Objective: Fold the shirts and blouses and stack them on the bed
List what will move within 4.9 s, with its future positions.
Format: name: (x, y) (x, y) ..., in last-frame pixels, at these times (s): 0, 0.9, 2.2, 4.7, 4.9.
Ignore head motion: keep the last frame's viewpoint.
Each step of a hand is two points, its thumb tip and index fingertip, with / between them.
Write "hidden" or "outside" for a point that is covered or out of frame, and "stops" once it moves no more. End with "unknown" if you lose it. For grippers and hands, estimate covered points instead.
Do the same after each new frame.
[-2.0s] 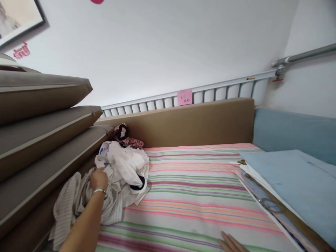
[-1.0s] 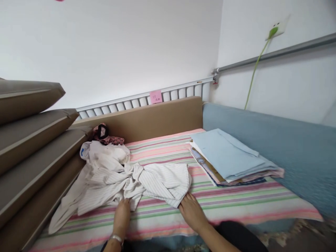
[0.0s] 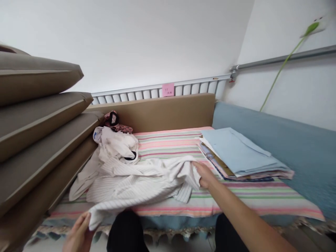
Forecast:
white pinstriped shirt: (144, 183) (153, 182) (186, 194) (149, 124) (158, 146)
left hand: (93, 203)/(95, 202) (141, 196)/(139, 195) (128, 182)/(124, 195) (95, 117)/(96, 118) (120, 154)/(120, 153)
right hand: (189, 163)/(183, 162) (197, 183)/(195, 178) (256, 167)/(257, 167) (208, 98)/(208, 96) (200, 145)/(200, 144)

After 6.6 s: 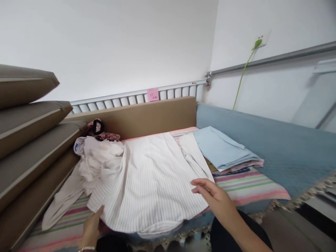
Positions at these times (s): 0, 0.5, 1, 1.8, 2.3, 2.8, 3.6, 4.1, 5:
white pinstriped shirt: (152, 183) (162, 183) (157, 178) (159, 175) (155, 170) (155, 173) (154, 178) (146, 183) (143, 183)
left hand: (104, 205)/(102, 209) (128, 201)/(126, 205) unknown

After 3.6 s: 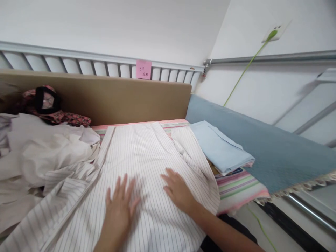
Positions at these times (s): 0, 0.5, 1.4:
white pinstriped shirt: (142, 185) (131, 196) (127, 201)
left hand: (134, 196)/(132, 181) (135, 204)/(140, 195) outside/(159, 240)
right hand: (167, 183)/(163, 172) outside outside

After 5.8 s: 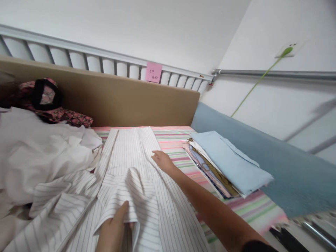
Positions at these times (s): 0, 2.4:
white pinstriped shirt: (134, 193) (148, 197)
left hand: (125, 203)/(128, 208) (149, 165)/(136, 157)
right hand: (153, 157)/(153, 152) outside/(155, 242)

